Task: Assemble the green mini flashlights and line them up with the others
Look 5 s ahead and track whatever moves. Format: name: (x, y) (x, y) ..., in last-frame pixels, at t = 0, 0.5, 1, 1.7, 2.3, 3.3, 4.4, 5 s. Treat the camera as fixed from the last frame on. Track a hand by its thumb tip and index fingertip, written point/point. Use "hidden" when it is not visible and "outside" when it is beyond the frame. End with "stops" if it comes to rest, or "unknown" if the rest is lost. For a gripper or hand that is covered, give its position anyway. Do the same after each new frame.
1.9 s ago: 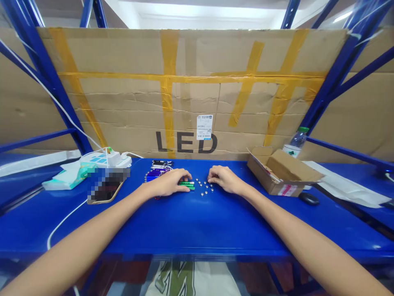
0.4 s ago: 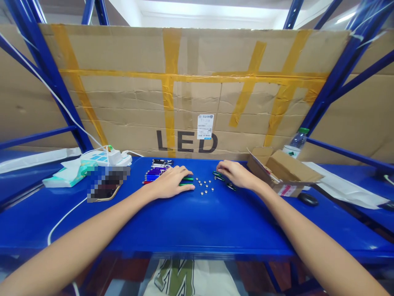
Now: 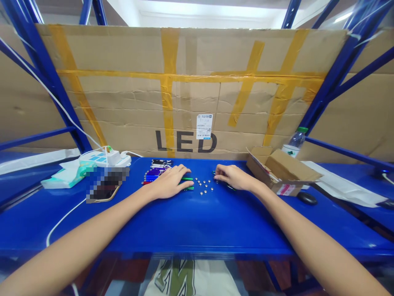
green mini flashlight body: (189, 188) (189, 190) (189, 176) (192, 180) (189, 181) hidden (186, 183) (193, 178)
left hand: (194, 181)/(192, 174) (195, 193)/(191, 191) (196, 178)/(196, 177) (203, 187)/(197, 182) (201, 183)/(197, 180) (194, 190)/(196, 190) (190, 164)/(194, 170) (201, 184)/(200, 179)
right hand: (216, 176)/(218, 178) (203, 193)/(200, 191) (204, 181)/(205, 183) (200, 181)/(201, 182) (199, 182)/(201, 181) (203, 187)/(203, 191) (198, 193)/(197, 195) (203, 172)/(202, 171)

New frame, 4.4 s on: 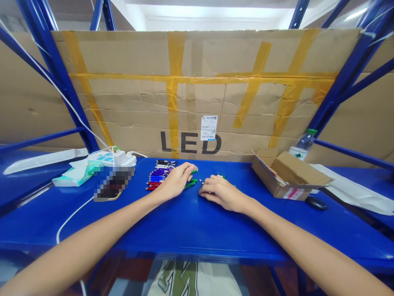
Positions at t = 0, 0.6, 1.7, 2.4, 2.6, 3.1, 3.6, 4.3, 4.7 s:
green mini flashlight body: (190, 184) (197, 180) (195, 184) (193, 181) (193, 179) (195, 181) (195, 183) (194, 179) (197, 184)
left hand: (194, 165)/(198, 171) (205, 185)/(204, 181) (210, 190)/(199, 186) (203, 183)/(196, 183) (204, 183)/(196, 182) (206, 188)/(200, 184) (207, 192)/(203, 186) (205, 184)/(199, 181) (206, 191)/(203, 186)
right hand: (202, 194)/(201, 196) (208, 174)/(206, 173) (201, 186)/(203, 183) (209, 191)/(206, 190) (209, 193)/(208, 196) (209, 183)/(211, 185) (205, 182)/(202, 184) (217, 191)/(217, 195) (208, 180)/(211, 182)

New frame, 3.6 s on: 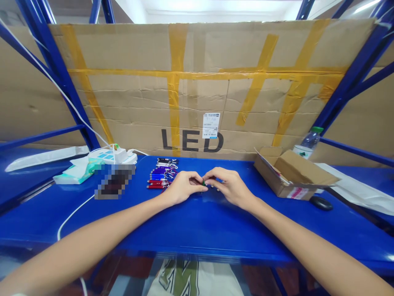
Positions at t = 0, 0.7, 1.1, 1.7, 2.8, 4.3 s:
left hand: (209, 191)/(205, 185) (206, 183)/(200, 180) (208, 190)/(205, 185) (209, 190)/(204, 184) (208, 179)/(205, 175) (207, 180)/(203, 177)
right hand: (207, 181)/(204, 183) (218, 190)/(219, 194) (210, 179)/(213, 181) (215, 173)/(210, 175) (232, 172)/(226, 173) (215, 175)/(213, 175)

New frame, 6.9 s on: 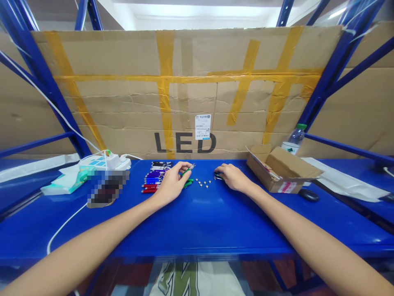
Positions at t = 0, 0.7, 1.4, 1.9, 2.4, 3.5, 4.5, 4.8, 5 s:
green mini flashlight body: (186, 170) (193, 177) (194, 179) (195, 180) (193, 178) (194, 177) (193, 176) (195, 179) (194, 176)
flashlight end cap with green carabiner: hidden hidden hidden hidden hidden (218, 178) (208, 173) stops
left hand: (191, 171)/(192, 167) (196, 180)/(196, 177) (200, 183)/(200, 180) (198, 182)/(197, 181) (197, 180)/(196, 179) stops
right hand: (222, 174)/(214, 173) (204, 176)/(201, 176) (203, 180)/(203, 182) (205, 179)/(206, 183) (208, 172)/(210, 177) (220, 178)/(219, 178) (206, 176)/(202, 175) (206, 177)/(207, 184) (206, 178)/(204, 183)

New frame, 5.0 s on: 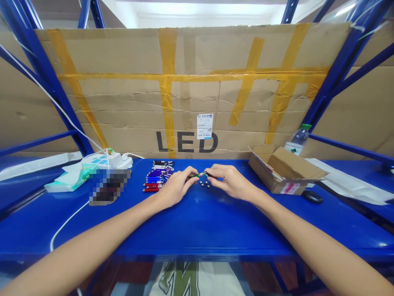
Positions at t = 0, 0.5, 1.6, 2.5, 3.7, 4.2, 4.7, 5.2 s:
green mini flashlight body: (196, 175) (201, 195) (203, 202) stops
flashlight end cap with green carabiner: (211, 175) (217, 198) (219, 201) stops
left hand: (199, 178)/(199, 178) (204, 199)/(202, 196) (205, 191)/(201, 187) (204, 189)/(204, 190) (201, 186)/(206, 185) (202, 186)/(202, 187) (201, 184)/(207, 182) (201, 183)/(207, 179)
right hand: (207, 177)/(206, 182) (211, 177)/(221, 188) (205, 181)/(208, 181) (202, 186)/(206, 187) (207, 176)/(207, 178) (205, 183)/(202, 187) (210, 174)/(205, 176) (213, 182)/(208, 185)

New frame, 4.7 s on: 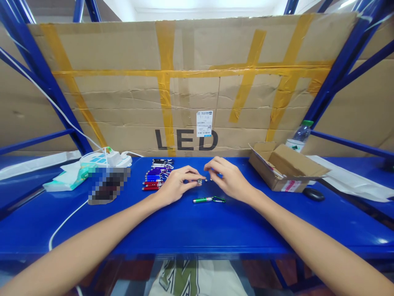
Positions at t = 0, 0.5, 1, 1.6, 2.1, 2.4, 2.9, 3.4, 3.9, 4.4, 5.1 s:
green mini flashlight body: (195, 182) (194, 181) (195, 179) (194, 177) (194, 175) (195, 176) (193, 174) (192, 173) (193, 171) (191, 171) (196, 175)
flashlight end cap with green carabiner: hidden hidden hidden hidden hidden (221, 169) (203, 173) (202, 173) (207, 167) (218, 175) (210, 172)
left hand: (200, 183)/(207, 180) (200, 182)/(207, 178) (202, 183)/(204, 180) (200, 180)/(202, 179) (200, 180)/(200, 174) (200, 180)/(199, 176) (200, 177)/(199, 174) (202, 178)/(198, 174) (200, 176)/(197, 172) (199, 175)/(196, 171) (201, 181)/(200, 176)
right hand: (210, 172)/(204, 174) (213, 180)/(208, 183) (209, 176)/(210, 178) (207, 170)/(205, 173) (224, 175)/(222, 175) (222, 168)/(219, 167) (206, 175)/(199, 173) (204, 182)/(200, 181) (208, 172)/(208, 174) (221, 175)/(224, 177) (211, 172)/(209, 175)

